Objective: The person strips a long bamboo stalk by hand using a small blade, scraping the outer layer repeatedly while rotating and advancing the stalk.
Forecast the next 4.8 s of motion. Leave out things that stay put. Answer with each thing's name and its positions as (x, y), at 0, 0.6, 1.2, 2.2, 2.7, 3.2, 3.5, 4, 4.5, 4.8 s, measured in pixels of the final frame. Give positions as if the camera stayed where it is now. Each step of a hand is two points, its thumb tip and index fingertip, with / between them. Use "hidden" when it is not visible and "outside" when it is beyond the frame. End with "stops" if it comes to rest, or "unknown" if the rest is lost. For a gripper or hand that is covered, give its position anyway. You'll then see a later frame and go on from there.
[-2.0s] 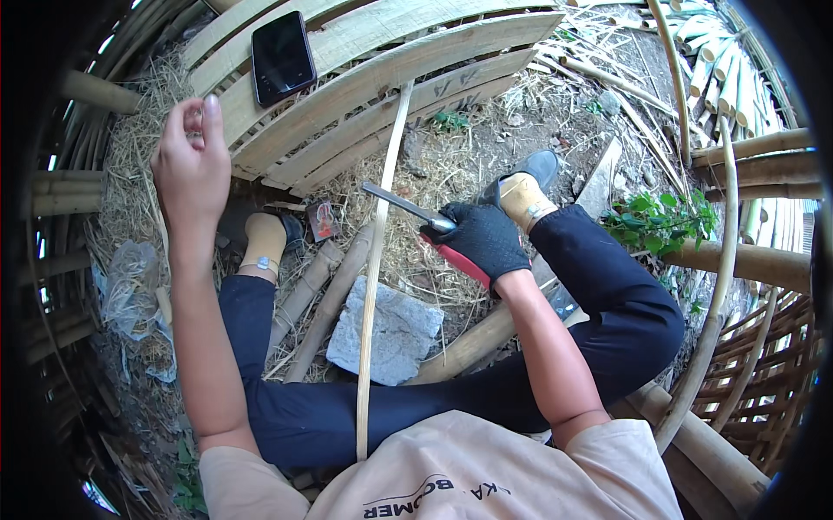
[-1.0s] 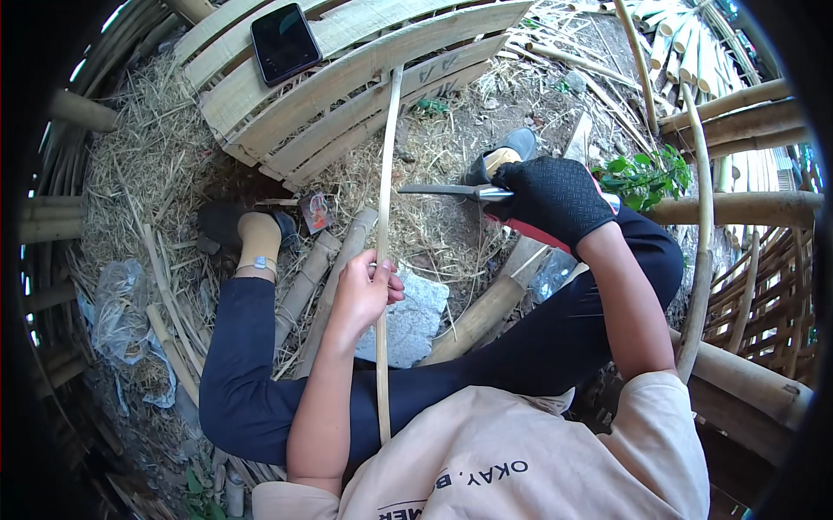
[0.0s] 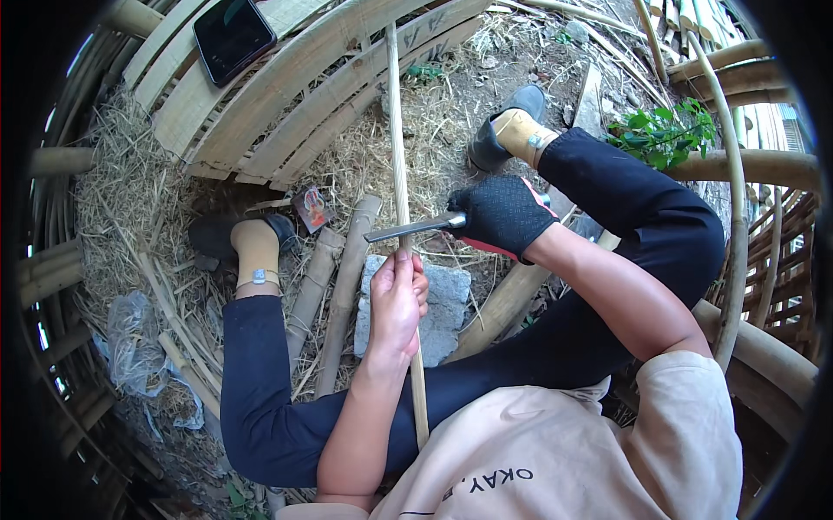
long thin bamboo strip: (404, 227) (400, 234) (397, 248) (369, 286) (378, 270) (376, 269) (386, 258) (398, 249) (400, 231) (397, 242)
flat-bladed metal knife: (445, 221) (441, 218) (423, 199) (367, 224) (384, 221) (403, 230) (418, 225) (426, 211) (437, 204) (429, 215)
left hand: (400, 247)/(417, 266) (397, 245)/(413, 264) (390, 237)/(404, 253) (353, 253)/(369, 265) (368, 249)/(384, 264) (381, 290)/(402, 295) (397, 290)/(416, 292) (401, 272)/(423, 275) (406, 265)/(426, 271) (405, 276)/(425, 283)
right hand: (457, 229)/(464, 219) (454, 223)/(461, 215) (439, 219)/(452, 197) (397, 238)/(404, 204) (417, 237)/(425, 206) (436, 233)/(438, 207) (448, 233)/(445, 205) (454, 224)/(455, 196) (460, 216)/(463, 194) (449, 230)/(453, 203)

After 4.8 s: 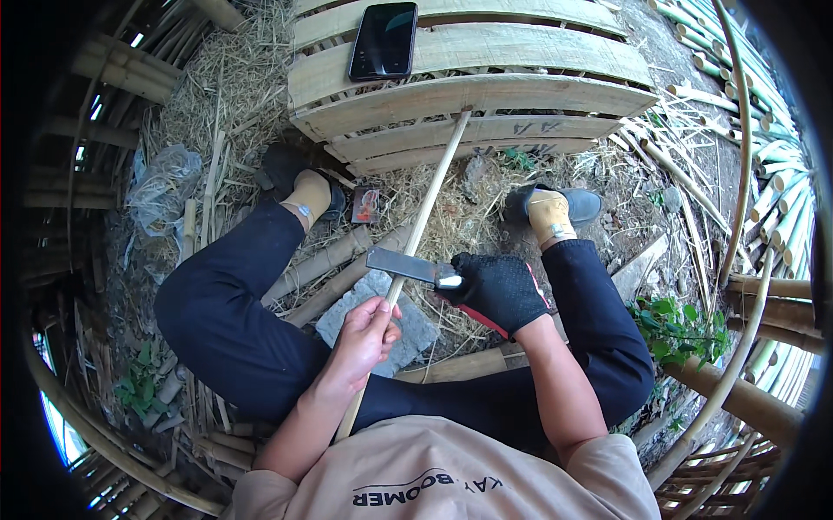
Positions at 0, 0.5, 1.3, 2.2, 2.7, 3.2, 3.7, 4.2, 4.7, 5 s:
long thin bamboo strip: (400, 276) (382, 287) (392, 299) (374, 272) (396, 261) (386, 262) (406, 265) (402, 267) (400, 260) (395, 258)
flat-bladed metal knife: (436, 273) (421, 276) (392, 273) (429, 233) (431, 257) (419, 254) (433, 252) (429, 257) (438, 238) (448, 234)
left hand: (388, 302)/(397, 317) (377, 310)/(387, 325) (377, 328)/(386, 341) (368, 290)/(377, 298) (384, 282)/(391, 300) (372, 290)/(380, 309) (381, 302)/(386, 320) (378, 304)/(384, 324) (377, 301)/(382, 319) (374, 297)/(380, 316)
right hand: (442, 294)/(460, 277) (426, 295)/(445, 272) (408, 283)/(416, 259) (442, 263)/(462, 247) (439, 272)/(449, 263) (437, 256)/(442, 254) (438, 262)/(446, 257) (438, 267)/(445, 262) (452, 247)/(459, 244) (453, 249)/(460, 241)

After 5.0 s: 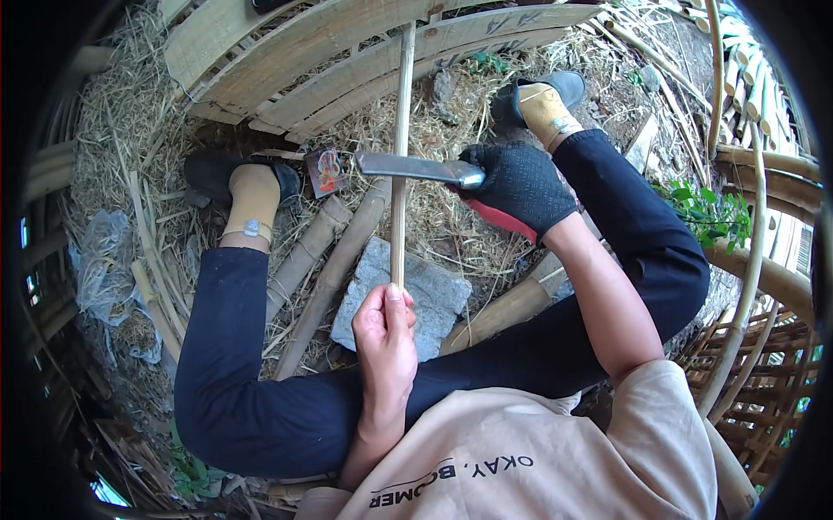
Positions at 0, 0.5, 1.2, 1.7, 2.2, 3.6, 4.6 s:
long thin bamboo strip: (398, 227) (391, 244) (389, 248) (396, 245) (395, 244) (396, 252) (404, 255)
flat-bladed metal knife: (449, 173) (426, 216) (423, 211) (438, 197) (439, 174) (449, 159) (434, 208)
right hand: (464, 189)/(466, 177) (450, 222)/(455, 216) (448, 211)/(450, 203) (457, 207)/(463, 196) (459, 189)/(463, 184) (464, 174)/(470, 163) (449, 213)/(453, 200)

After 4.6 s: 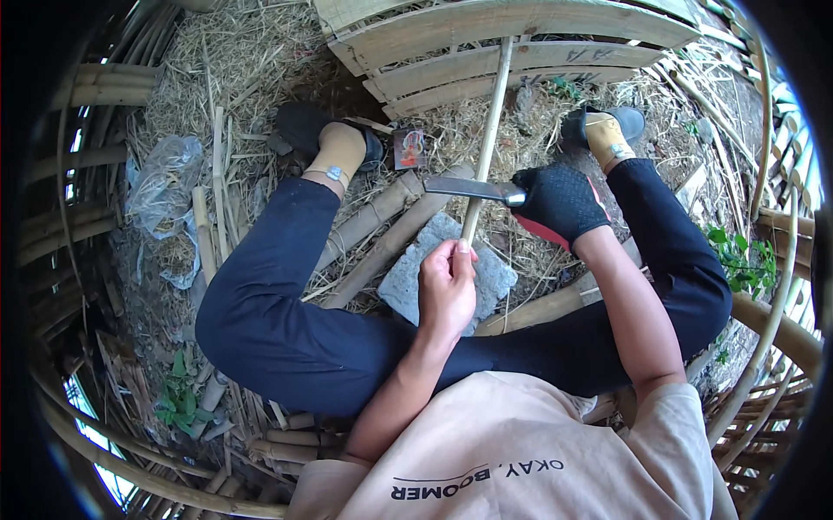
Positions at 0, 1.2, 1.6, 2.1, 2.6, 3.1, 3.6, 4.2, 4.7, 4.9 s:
long thin bamboo strip: (470, 224) (465, 221) (447, 225) (453, 220) (454, 221) (468, 217) (460, 223) (456, 211) (463, 211) (464, 211)
flat-bladed metal knife: (501, 194) (498, 200) (477, 207) (486, 196) (484, 198) (511, 160) (489, 206) (507, 160) (486, 183) (491, 158)
left hand: (463, 242)/(474, 262) (459, 236)/(473, 254) (446, 233)/(461, 250) (449, 238)/(459, 254) (450, 238)/(463, 255) (461, 240)/(473, 258) (457, 238)/(470, 257) (448, 240)/(460, 260) (456, 244)/(465, 262) (454, 245)/(463, 263)
right hand: (514, 200)/(519, 191) (516, 212)/(529, 202) (488, 224)/(507, 207) (508, 199)/(508, 197) (508, 196)/(505, 191) (520, 174)/(525, 169) (507, 210)/(509, 206) (522, 172)/(528, 171) (509, 192)/(512, 189) (513, 172)/(515, 169)

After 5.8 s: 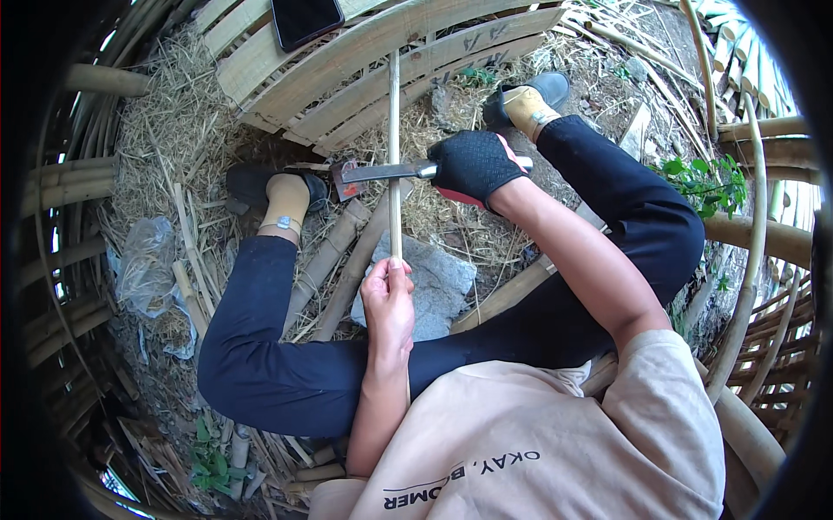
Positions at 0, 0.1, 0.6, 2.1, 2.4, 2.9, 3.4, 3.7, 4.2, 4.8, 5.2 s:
long thin bamboo strip: (396, 225) (390, 228) hidden (399, 230) (405, 226) (384, 229) (379, 241) (392, 229) (388, 228) (388, 224) (401, 214)
flat-bladed metal knife: (416, 169) (414, 194) (430, 175) (432, 91) (422, 104) (438, 173) (407, 178) (416, 178) (407, 188) (429, 151) (416, 220)
right hand: (443, 177)/(444, 175) (445, 187)/(446, 184) (454, 171)/(458, 166) (446, 98)/(455, 88) (435, 115)/(439, 98) (461, 190)/(477, 166) (431, 194)/(445, 174) (431, 199)/(442, 181) (426, 200)/(438, 188) (445, 166)/(452, 161) (438, 216)/(444, 206)

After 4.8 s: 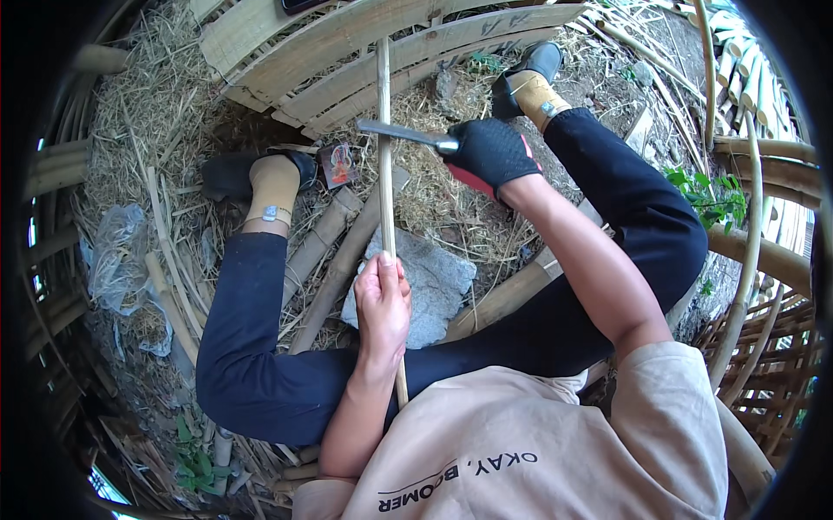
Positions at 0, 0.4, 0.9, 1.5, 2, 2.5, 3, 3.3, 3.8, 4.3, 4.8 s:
long thin bamboo strip: (388, 221) (402, 210) (398, 209) (395, 210) (389, 208) (387, 209) (395, 210) (391, 209) (391, 214) stops
flat-bladed metal knife: (433, 140) (417, 217) (412, 219) (440, 205) (431, 209) (430, 202) (426, 215) (423, 209) (437, 159) (421, 198) (429, 181)
right hand: (451, 158)/(458, 153) (443, 214)/(448, 202) (443, 213)/(440, 206) (466, 205)/(464, 194) (461, 204)/(459, 197) (460, 195)/(457, 188) (453, 211)/(453, 203) (449, 207)/(448, 196) (447, 176)/(453, 166) (449, 198)/(447, 191) (454, 175)/(454, 168)

